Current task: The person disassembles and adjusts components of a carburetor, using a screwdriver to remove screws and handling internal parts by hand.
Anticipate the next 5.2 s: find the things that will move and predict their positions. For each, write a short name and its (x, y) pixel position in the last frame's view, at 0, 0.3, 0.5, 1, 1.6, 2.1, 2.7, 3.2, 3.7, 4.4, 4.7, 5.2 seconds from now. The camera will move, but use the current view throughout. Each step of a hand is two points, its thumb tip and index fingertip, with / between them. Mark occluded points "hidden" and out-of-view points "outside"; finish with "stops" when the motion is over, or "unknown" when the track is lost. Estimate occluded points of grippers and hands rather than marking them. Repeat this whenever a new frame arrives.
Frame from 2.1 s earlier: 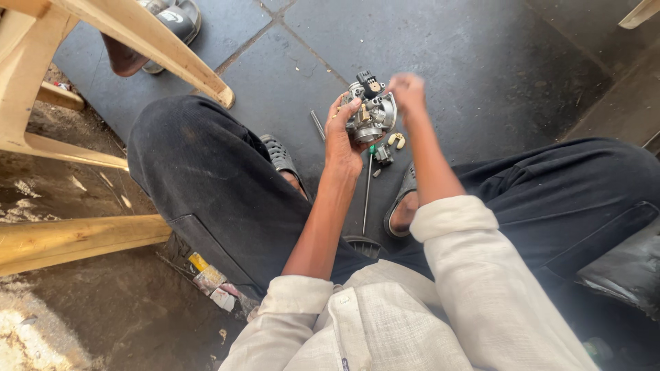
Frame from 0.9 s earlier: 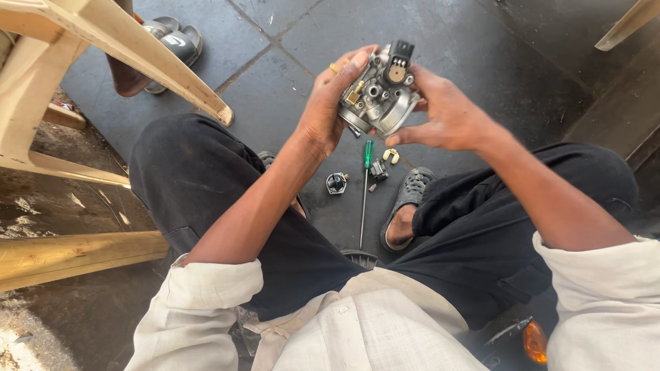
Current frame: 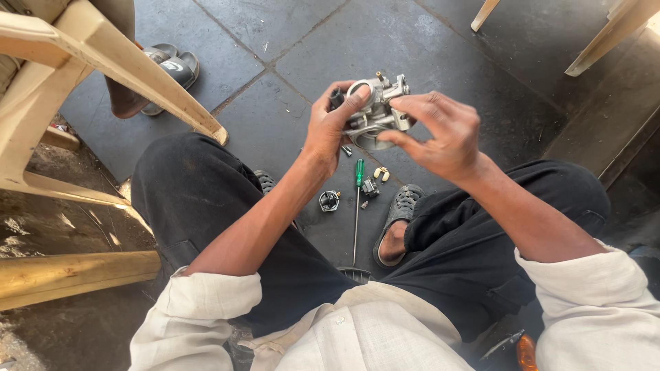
silver metal carburetor body: (373, 110) (368, 108) (367, 115) (388, 117) (383, 91) (406, 85) (394, 104) (396, 108) (395, 104) (399, 85) (386, 81) (372, 84)
left hand: (363, 89)/(365, 86) (358, 85)/(356, 82) (353, 81)/(356, 98) (398, 132)/(364, 89) (398, 112)/(354, 57) (410, 98)/(377, 49) (400, 156)/(368, 60) (397, 150)/(377, 82) (391, 135)/(376, 81) (399, 141)/(361, 18) (375, 117)/(370, 34) (372, 81)/(356, 43)
right hand: (382, 138)/(397, 105) (415, 113)/(416, 63) (395, 121)/(399, 81) (418, 114)/(422, 72) (420, 75)/(411, 57) (460, 77)/(449, 88) (436, 114)/(441, 94) (439, 114)/(439, 110) (452, 109)/(441, 119) (418, 123)/(445, 76) (400, 120)/(433, 81) (403, 108)/(424, 93)

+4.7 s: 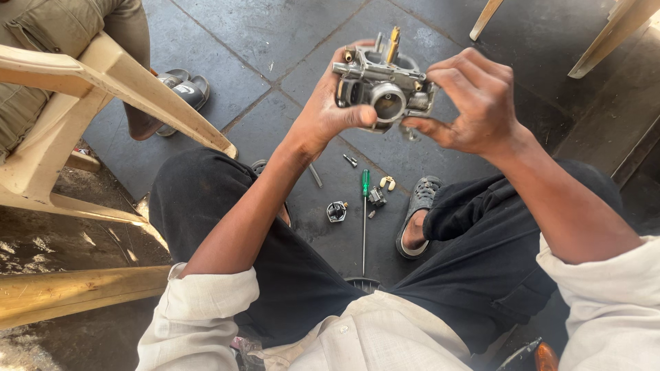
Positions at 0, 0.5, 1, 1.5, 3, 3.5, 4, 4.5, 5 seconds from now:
silver metal carburetor body: (384, 88) (371, 92) (368, 85) (383, 106) (370, 94) (367, 88) (373, 96) stops
left hand: (373, 123)/(368, 43) (370, 89)/(355, 52) (364, 84)/(343, 44) (400, 125)/(365, 58) (372, 95)/(348, 48) (369, 93)/(340, 44) (371, 116)/(346, 47) (376, 128)/(349, 47) (374, 124)/(350, 51)
right hand: (399, 125)/(430, 86) (401, 114)/(423, 98) (391, 125)/(417, 82) (411, 92)/(431, 99) (396, 126)/(422, 99) (388, 128)/(415, 85) (406, 130)/(415, 112) (396, 143)/(427, 100) (422, 122)/(417, 127)

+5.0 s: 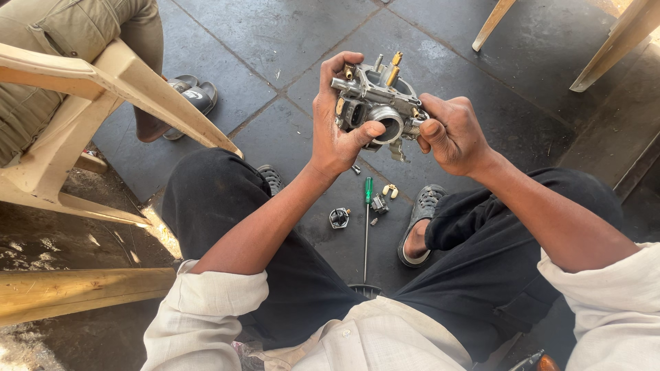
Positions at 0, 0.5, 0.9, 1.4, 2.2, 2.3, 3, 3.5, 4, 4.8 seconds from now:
silver metal carburetor body: (382, 106) (382, 107) (390, 118) (384, 104) (384, 109) (384, 110) (384, 110) (401, 97) (397, 97) (383, 108)
left hand: (382, 131)/(359, 59) (383, 133)/(359, 64) (394, 158)/(373, 70) (383, 125)/(360, 56) (386, 130)/(362, 61) (386, 133)/(363, 62) (383, 126)/(363, 66) (369, 77)/(378, 98) (364, 78)/(374, 84) (363, 88)/(361, 63)
right hand: (429, 130)/(423, 135) (428, 124)/(414, 139) (431, 107)/(422, 137) (396, 155)/(427, 111) (415, 143)/(434, 129) (418, 142)/(437, 133) (413, 147)/(435, 133) (449, 91)/(438, 109) (431, 108)/(439, 110) (396, 141)/(425, 114)

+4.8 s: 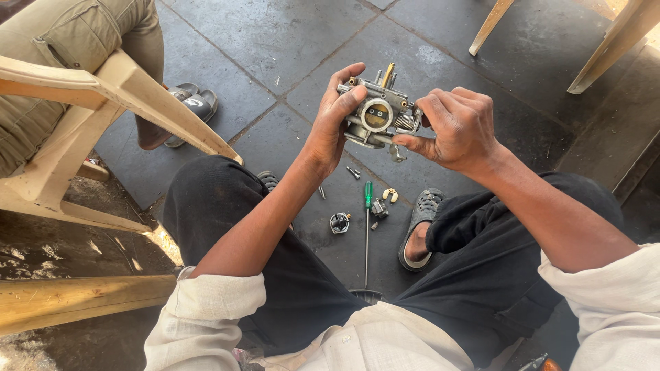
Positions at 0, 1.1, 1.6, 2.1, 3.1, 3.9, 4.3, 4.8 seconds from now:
left hand: (359, 93)/(357, 69) (358, 108)/(348, 60) (356, 110)/(346, 62) (354, 106)/(347, 63) (376, 108)/(362, 61) (378, 116)/(363, 63) (372, 110)/(363, 57) (368, 101)/(362, 70)
right hand: (393, 144)/(421, 117) (384, 146)/(416, 114) (391, 145)/(410, 127) (386, 148)/(417, 112) (394, 145)/(431, 110) (412, 145)/(417, 141) (394, 156)/(426, 129) (389, 152)/(426, 123)

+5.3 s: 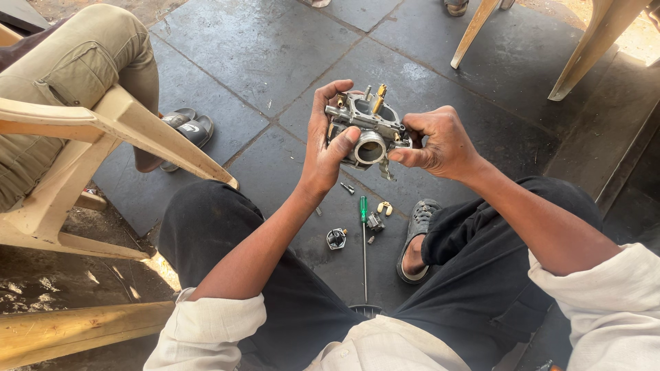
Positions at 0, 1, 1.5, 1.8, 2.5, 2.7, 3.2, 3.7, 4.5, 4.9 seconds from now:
silver metal carburetor body: (369, 129) (368, 127) (368, 126) (360, 120) (359, 123) (362, 124) (363, 126) (364, 127) (350, 123) (350, 125)
left hand: (357, 131)/(348, 85) (351, 118)/(346, 85) (351, 118)/(347, 83) (342, 112)/(336, 77) (344, 121)/(335, 78) (352, 130)/(336, 82) (363, 136)/(339, 88) (363, 139)/(341, 90) (351, 107)/(328, 83) (355, 109)/(327, 87)
right hand: (391, 166)/(417, 149) (378, 161)/(410, 133) (385, 159)/(405, 135) (409, 135)/(393, 117) (404, 150)/(385, 127) (403, 150)/(385, 126) (406, 151)/(387, 128) (409, 152)/(388, 129) (388, 139)/(389, 125) (383, 138)/(387, 130)

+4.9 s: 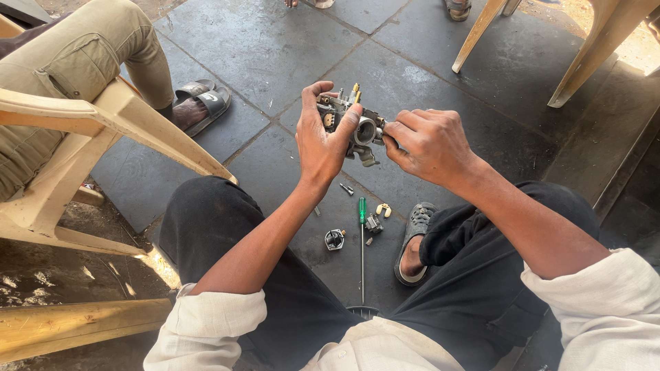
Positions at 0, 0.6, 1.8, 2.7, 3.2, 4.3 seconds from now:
left hand: (357, 109)/(330, 86) (357, 109)/(329, 84) (367, 115)/(337, 92) (372, 121)/(340, 91) (370, 119)/(341, 87) (380, 126)/(349, 88)
right hand: (385, 139)/(389, 130) (389, 142)/(386, 130) (390, 138)/(389, 125) (388, 142)/(394, 114) (388, 138)/(390, 122) (391, 130)/(404, 129)

